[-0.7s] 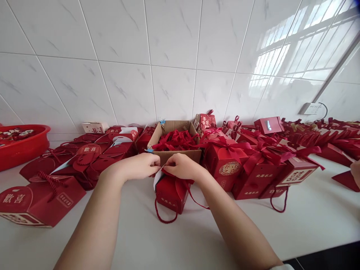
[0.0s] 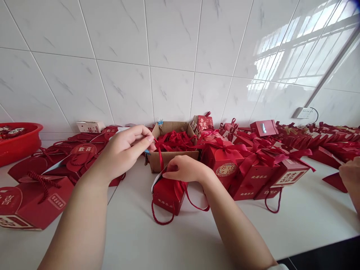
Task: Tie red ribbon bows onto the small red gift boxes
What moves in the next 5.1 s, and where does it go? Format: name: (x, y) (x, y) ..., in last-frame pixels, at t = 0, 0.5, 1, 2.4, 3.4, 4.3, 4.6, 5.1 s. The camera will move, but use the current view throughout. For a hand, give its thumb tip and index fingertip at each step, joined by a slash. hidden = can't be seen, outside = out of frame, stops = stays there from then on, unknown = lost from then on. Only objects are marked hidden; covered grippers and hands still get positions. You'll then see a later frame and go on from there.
small red gift box with cord handle: (169, 194) (168, 195) (167, 196) (174, 197) (162, 212) (160, 209) (162, 207) (165, 207)
red satin ribbon: (161, 159) (143, 151) (146, 174) (161, 178) (152, 170) (149, 159) (151, 157) (150, 156)
left hand: (153, 139)/(152, 146) (110, 118)/(108, 118) (147, 148)/(135, 158) (153, 173)/(141, 179) (124, 116)/(152, 142) (148, 127)/(145, 140) (157, 132)/(155, 142) (147, 124)/(143, 142)
right hand: (164, 177)/(172, 180) (183, 172)/(178, 174) (190, 185)/(185, 182) (189, 158)/(185, 159) (202, 140)/(190, 135) (197, 129)/(194, 135) (197, 129)/(194, 134) (202, 127)/(199, 132)

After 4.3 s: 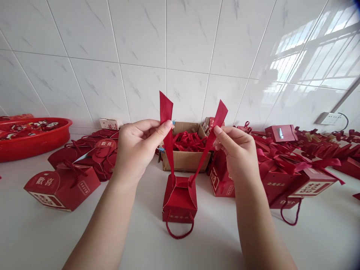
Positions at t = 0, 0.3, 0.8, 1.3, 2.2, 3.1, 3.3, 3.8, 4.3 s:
small red gift box with cord handle: (180, 201) (181, 200) (184, 200) (184, 198) (184, 198) (184, 198) (184, 198) (184, 198) (187, 206)
red satin ribbon: (170, 154) (172, 153) (171, 151) (192, 133) (191, 145) (193, 155) (190, 154) stops
left hand: (171, 124)/(168, 136) (178, 129)/(175, 138) (171, 122)/(166, 138) (192, 137)/(185, 139) (199, 149)/(195, 149) (188, 156)/(192, 158) (189, 151)/(188, 157) unknown
right hand: (216, 129)/(212, 134) (216, 128)/(212, 133) (221, 126)/(217, 132) (204, 134)/(201, 136) (198, 151)/(195, 153) (198, 156)/(199, 163) (199, 157)/(194, 162) (201, 150)/(193, 150) (220, 149)/(218, 158)

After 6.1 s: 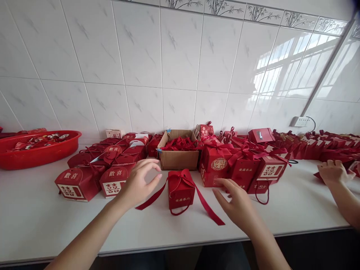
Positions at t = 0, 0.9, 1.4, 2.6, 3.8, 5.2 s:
red satin ribbon: (182, 177) (182, 178) (182, 179) (182, 182) (183, 168) (184, 170)
left hand: (159, 174)/(159, 174) (176, 181)/(177, 176) (178, 181)/(172, 178) (173, 176)/(158, 181) (179, 165)/(185, 166) (180, 170)/(184, 171)
right hand: (214, 187)/(214, 182) (191, 178)/(187, 176) (189, 179)/(189, 176) (195, 178)/(197, 178) (188, 167)/(184, 171) (189, 167)/(190, 169)

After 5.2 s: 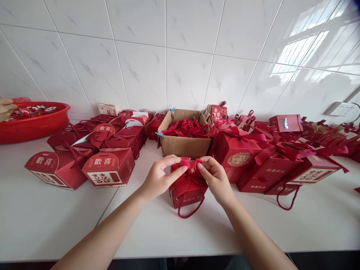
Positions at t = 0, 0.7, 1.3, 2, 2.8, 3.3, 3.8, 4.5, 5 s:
red satin ribbon: (191, 166) (190, 167) (190, 167) (189, 166) (185, 172) (188, 170) stops
left hand: (186, 166)/(190, 166) (188, 168)/(185, 167) (187, 168)/(181, 166) (188, 170)/(182, 168) (189, 171)/(185, 174) (188, 170)/(188, 163) (188, 169)/(191, 160) (187, 171)/(189, 174) (187, 174)/(187, 167)
right hand: (199, 163)/(199, 164) (198, 165)/(197, 164) (196, 164)/(194, 166) (193, 163)/(190, 166) (185, 174)/(183, 173) (192, 166)/(185, 171) (194, 165)/(185, 169) (195, 165)/(185, 167) (194, 166)/(186, 170)

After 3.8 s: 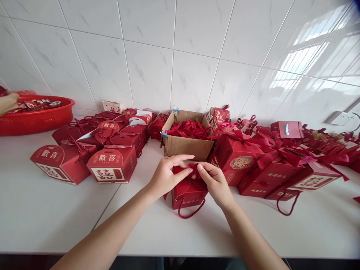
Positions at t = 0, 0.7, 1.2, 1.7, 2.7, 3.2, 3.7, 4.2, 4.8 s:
red satin ribbon: (192, 170) (194, 171) (192, 170) (192, 171) (188, 177) (189, 177) (189, 175) (188, 175) (189, 178)
left hand: (191, 169)/(194, 160) (190, 171)/(193, 173) (191, 173)/(190, 166) (190, 172)/(191, 172) (186, 173)/(190, 173) (187, 172)/(191, 172) (189, 170)/(192, 170) (189, 167)/(192, 166) (189, 173)/(196, 164)
right hand: (198, 165)/(188, 168) (199, 165)/(189, 167) (198, 166)/(189, 170) (200, 166)/(191, 171) (196, 180)/(189, 179) (195, 177)/(189, 176) (196, 173)/(191, 174) (197, 173)/(190, 173) (197, 174)/(188, 171)

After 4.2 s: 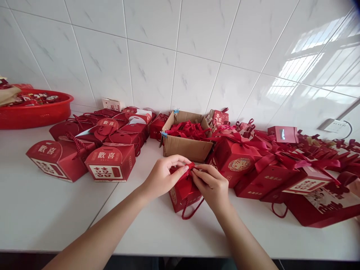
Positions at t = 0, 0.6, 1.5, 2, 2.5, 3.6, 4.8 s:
red satin ribbon: (188, 175) (188, 178) (186, 182) (186, 182) (186, 182) (188, 181) (189, 177)
left hand: (189, 167)/(191, 166) (189, 173)/(195, 165) (187, 169)/(194, 172) (187, 167)/(189, 177) (185, 165)/(187, 175) stops

